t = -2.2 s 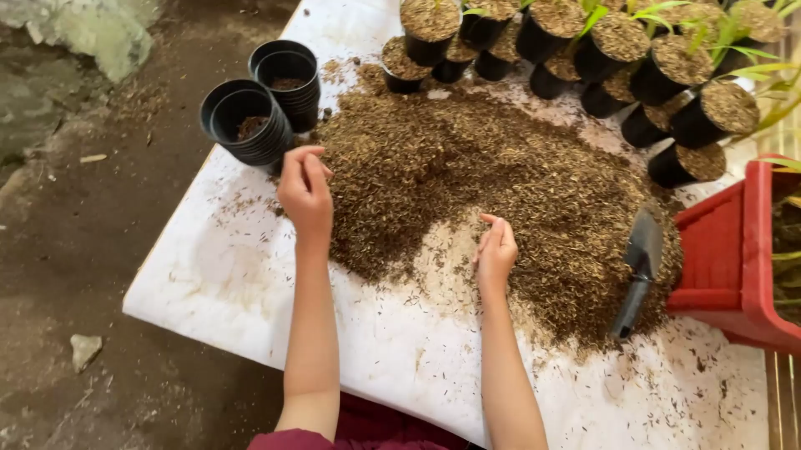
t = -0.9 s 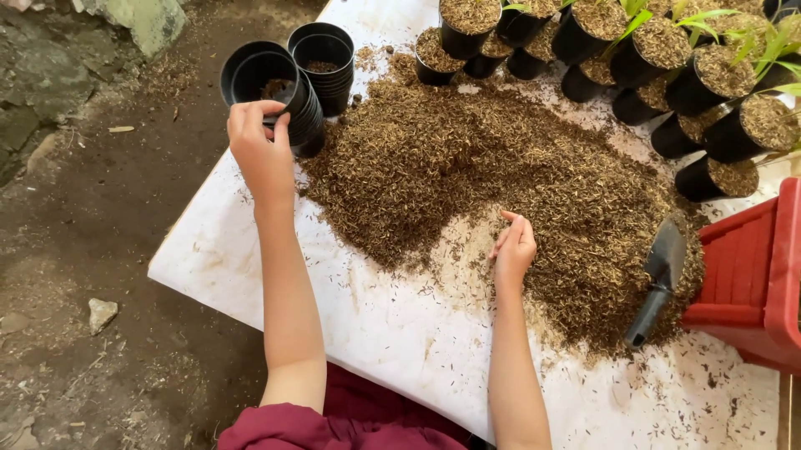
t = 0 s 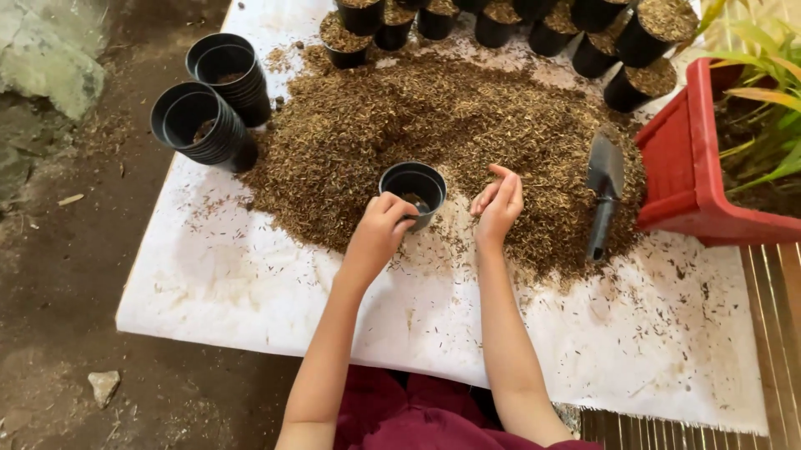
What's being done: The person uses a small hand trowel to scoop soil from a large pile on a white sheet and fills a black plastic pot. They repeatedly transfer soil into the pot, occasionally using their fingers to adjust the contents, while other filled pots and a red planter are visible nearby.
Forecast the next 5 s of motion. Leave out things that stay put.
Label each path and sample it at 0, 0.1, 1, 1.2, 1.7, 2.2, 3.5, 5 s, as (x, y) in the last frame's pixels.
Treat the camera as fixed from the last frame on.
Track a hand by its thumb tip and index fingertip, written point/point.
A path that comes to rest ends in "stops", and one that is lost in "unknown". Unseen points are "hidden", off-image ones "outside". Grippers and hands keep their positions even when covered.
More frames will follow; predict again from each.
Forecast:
small black plastic pot: (412, 194) (425, 195) (455, 164) stops
small black hand trowel: (605, 193) (605, 193) (605, 193) (607, 196) (624, 156) (637, 155) (601, 155) (629, 154)
left hand: (413, 221)/(416, 217) (424, 224)/(426, 219) (446, 187)/(436, 165) (446, 190)/(426, 165) (452, 192)/(431, 157) (454, 193)/(431, 155) (449, 192)/(427, 156) (448, 187)/(440, 166)
right hand: (515, 175)/(492, 166) (524, 175)/(501, 166) (603, 224)/(630, 213) (588, 226)/(623, 214) (598, 183)/(631, 157) (638, 169)/(645, 162) (651, 181)/(632, 180) (632, 178)/(627, 172)

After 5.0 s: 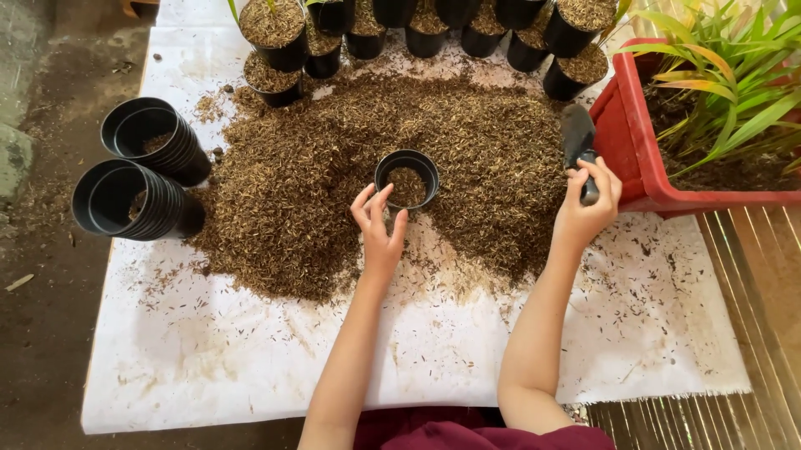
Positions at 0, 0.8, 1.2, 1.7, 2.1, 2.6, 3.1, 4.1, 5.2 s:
small black hand trowel: (581, 150) (548, 153) (559, 169) (508, 162) (466, 161) (475, 150) (543, 157) (565, 151) (561, 160)
right hand: (588, 169)/(583, 163) (558, 165)/(553, 161) (603, 173)/(580, 174) (570, 161)/(546, 165) (502, 170)/(487, 173) (520, 166)/(504, 169) (585, 175)/(571, 169) (579, 168)/(587, 159) (578, 171)/(575, 167)

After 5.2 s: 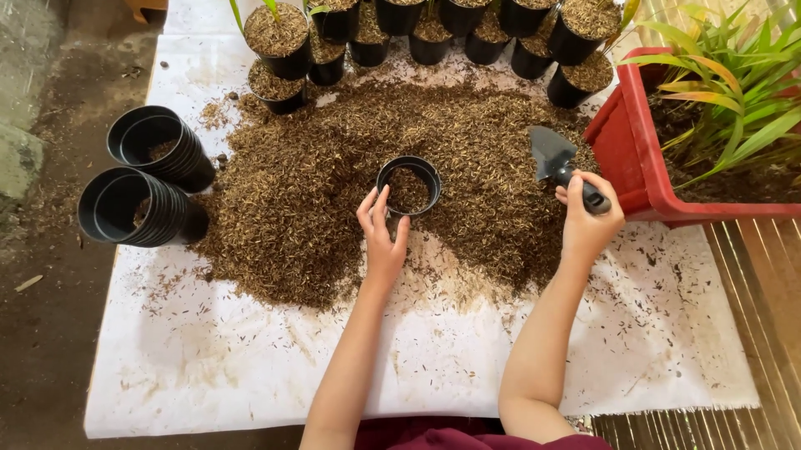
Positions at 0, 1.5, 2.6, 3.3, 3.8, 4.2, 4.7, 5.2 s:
small black hand trowel: (562, 167) (457, 173) (476, 170) (468, 163) (475, 139) (443, 151) (437, 168) (439, 172)
left hand: (406, 213)/(388, 185) (405, 214)/(384, 186) (402, 213)/(383, 187) (387, 211)/(377, 185) (390, 209)/(374, 185) (400, 212)/(381, 184) (394, 210)/(377, 186) (393, 210)/(377, 186)
right hand: (578, 179)/(576, 175) (488, 185)/(482, 183) (490, 195)/(499, 189) (451, 203)/(457, 181) (447, 182)/(466, 157) (416, 193)/(434, 177) (405, 196)/(422, 171) (414, 200)/(412, 175)

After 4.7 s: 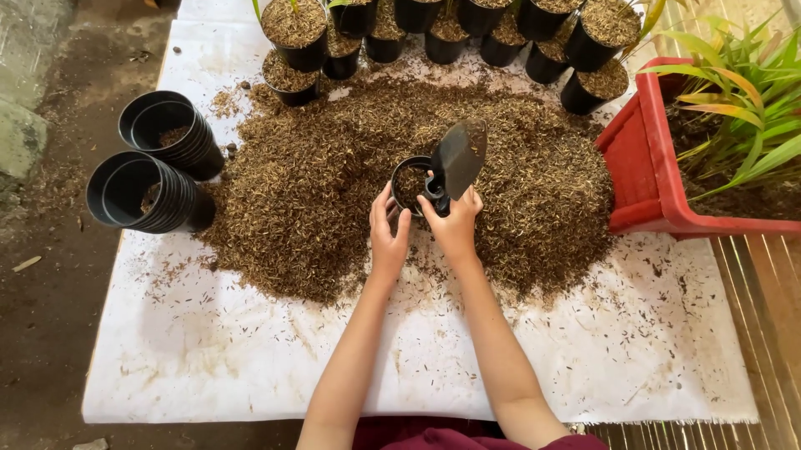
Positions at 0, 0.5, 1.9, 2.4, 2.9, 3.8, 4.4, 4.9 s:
small black hand trowel: (452, 169) (454, 172) (464, 155) (458, 162) (454, 165) (468, 160) (471, 159) (478, 158)
right hand: (418, 195)/(436, 170) (427, 199)/(427, 174) (449, 166)/(448, 162) (442, 169)/(443, 162) (436, 174)/(433, 156) (454, 167)/(450, 157) (454, 167)/(454, 154) (463, 166)/(463, 152)

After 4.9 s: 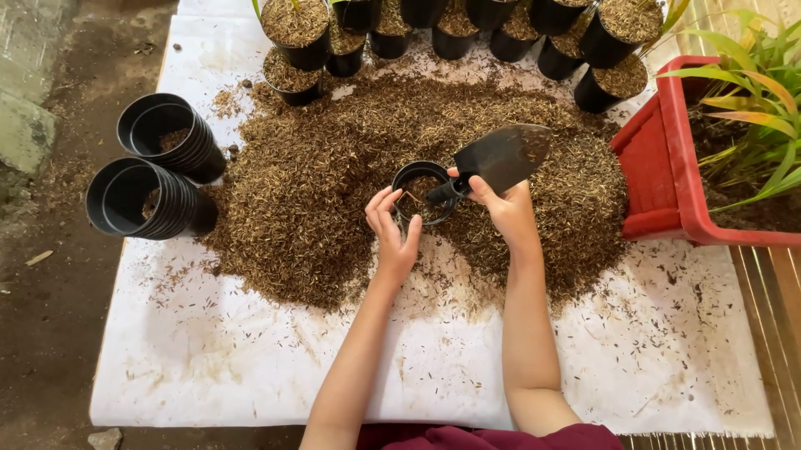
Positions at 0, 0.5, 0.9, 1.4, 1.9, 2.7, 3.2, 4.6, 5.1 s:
small black hand trowel: (486, 165) (474, 164) (455, 175) (501, 162) (488, 161) (471, 164) (480, 163) (478, 162) (445, 174)
right hand: (469, 174)/(470, 158) (455, 169)/(451, 159) (435, 183)/(435, 175) (479, 166)/(473, 155) (472, 167)/(467, 159) (452, 172)/(451, 166) (462, 169)/(456, 160) (457, 170)/(455, 173) (419, 190)/(437, 202)

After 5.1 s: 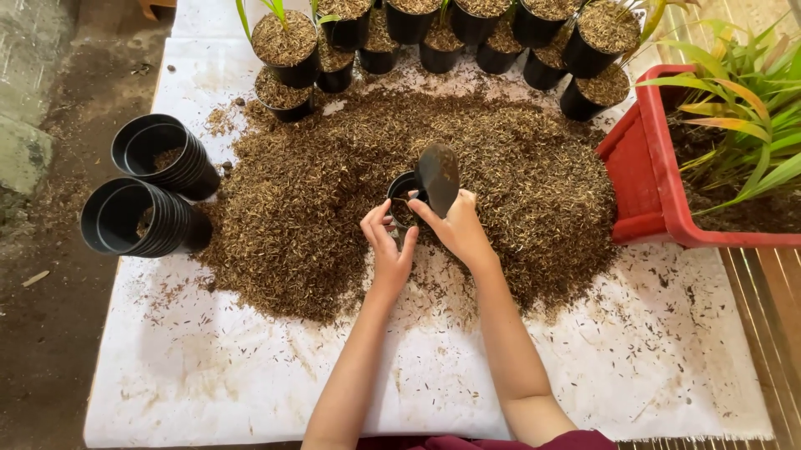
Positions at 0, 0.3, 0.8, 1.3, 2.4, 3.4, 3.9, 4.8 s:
small black hand trowel: (436, 184) (452, 171) (501, 169) (491, 191) (569, 163) (555, 172) (546, 174) (472, 195)
right hand: (410, 200)/(428, 211) (413, 207)/(418, 183) (490, 184)/(486, 168) (503, 209)/(512, 208) (574, 192)/(591, 161) (584, 173)/(566, 176) (591, 171)/(571, 178) (516, 164)/(497, 181)

